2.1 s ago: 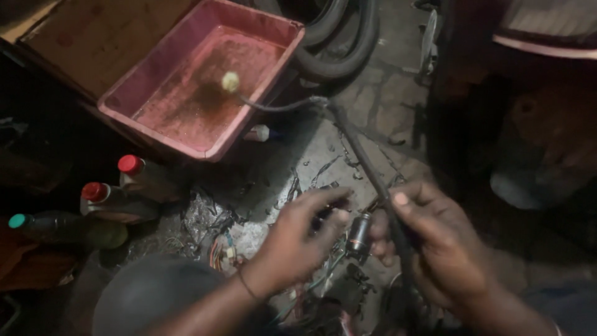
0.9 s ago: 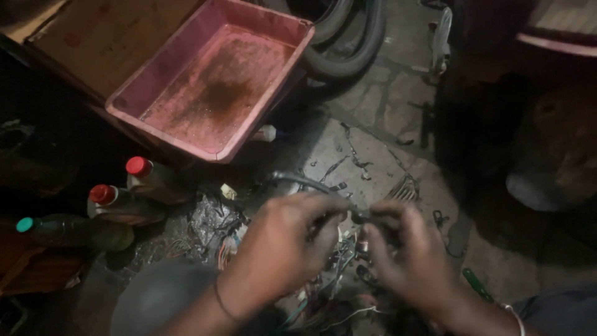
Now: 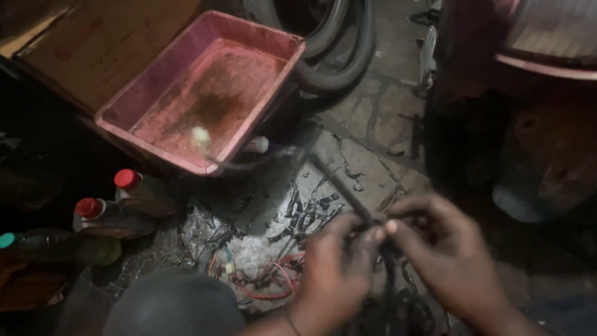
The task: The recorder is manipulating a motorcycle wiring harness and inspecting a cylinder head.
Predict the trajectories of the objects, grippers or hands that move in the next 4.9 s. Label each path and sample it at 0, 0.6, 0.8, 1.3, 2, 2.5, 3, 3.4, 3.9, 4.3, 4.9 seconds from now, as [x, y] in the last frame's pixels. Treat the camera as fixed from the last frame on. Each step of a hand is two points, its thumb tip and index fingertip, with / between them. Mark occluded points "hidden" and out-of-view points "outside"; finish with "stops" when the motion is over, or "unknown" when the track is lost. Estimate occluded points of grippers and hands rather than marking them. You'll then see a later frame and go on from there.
black wiring harness with white connector: [362, 213] [378, 210] [379, 207] [380, 205] [375, 205] [373, 206] [376, 209] [381, 208] [399, 236] [373, 216] [368, 210]
left hand: [375, 236]/[371, 227] [382, 241]/[373, 232] [381, 240]/[369, 234] [373, 241]/[374, 229] [371, 240]/[364, 228] [373, 237]/[385, 226] [362, 232]/[365, 217] [362, 233]/[358, 212] [370, 251]/[375, 239] [346, 262]/[379, 230] [352, 230]/[351, 210]
right hand: [392, 231]/[390, 215] [387, 232]/[387, 222] [388, 232]/[388, 222] [383, 226]/[389, 227] [382, 228]/[383, 219] [384, 223]/[387, 225] [383, 230]/[380, 235] [395, 222]/[372, 233] [384, 216]/[375, 199] [401, 231]/[373, 245] [384, 234]/[382, 233]

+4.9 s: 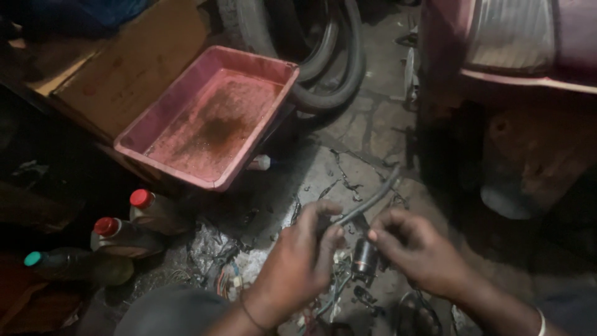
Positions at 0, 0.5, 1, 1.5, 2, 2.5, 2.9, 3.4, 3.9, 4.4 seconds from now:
black wiring harness with white connector: [354, 213] [369, 236] [389, 234] [385, 218] [367, 210] [381, 247] [366, 236] [356, 210] [386, 240] [364, 227]
left hand: [338, 230]/[336, 213] [345, 264]/[353, 240] [339, 260]/[347, 209] [335, 252]/[347, 198] [327, 245]/[340, 205] [355, 257]/[360, 252] [340, 248]/[341, 234] [331, 228]/[332, 217] [352, 252]/[361, 249] [341, 241]/[337, 227]
right hand: [373, 236]/[372, 236] [371, 221]/[371, 233] [393, 224]/[383, 236] [405, 215]/[388, 199] [370, 235]/[365, 225] [378, 232]/[372, 231] [387, 239]/[375, 238] [388, 230]/[385, 231] [404, 247]/[379, 230] [395, 217]/[382, 225]

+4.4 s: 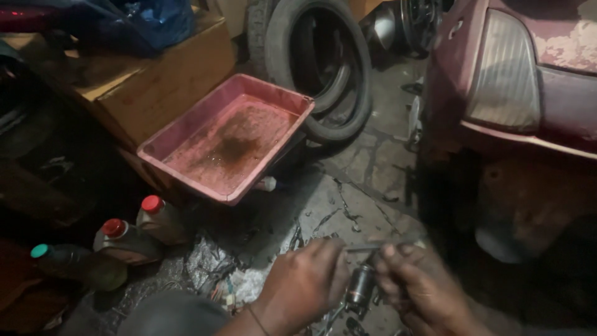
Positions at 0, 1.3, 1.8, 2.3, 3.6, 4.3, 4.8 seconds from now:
black wiring harness with white connector: [362, 248] [395, 282] [353, 238] [374, 261] [382, 296] [328, 204] [351, 244]
left hand: [341, 258]/[338, 246] [369, 278]/[361, 274] [346, 257]/[357, 236] [362, 279]/[379, 269] [363, 327]/[394, 300] [315, 231]/[315, 218] [346, 256]/[340, 251]
right hand: [390, 243]/[378, 249] [399, 240]/[397, 237] [380, 277]/[368, 268] [382, 263]/[383, 274] [396, 324]/[371, 284] [392, 251]/[384, 266] [372, 279]/[361, 264]

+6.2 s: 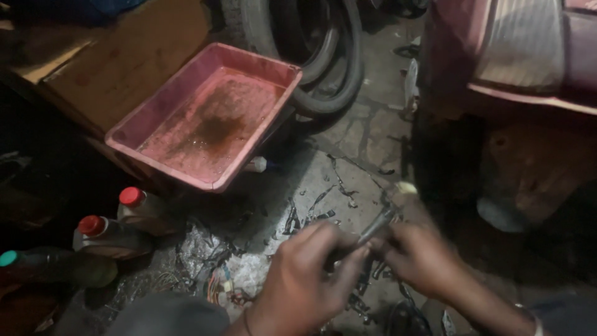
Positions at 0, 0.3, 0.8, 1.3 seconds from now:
black wiring harness with white connector: [366, 236] [373, 247] [391, 243] [380, 252]
left hand: [360, 253]/[352, 248] [364, 263]/[356, 257] [385, 253]/[385, 237] [382, 301]/[390, 278]
right hand: [379, 248]/[379, 255] [402, 245]/[404, 209] [402, 256]/[386, 241] [399, 245]/[396, 264]

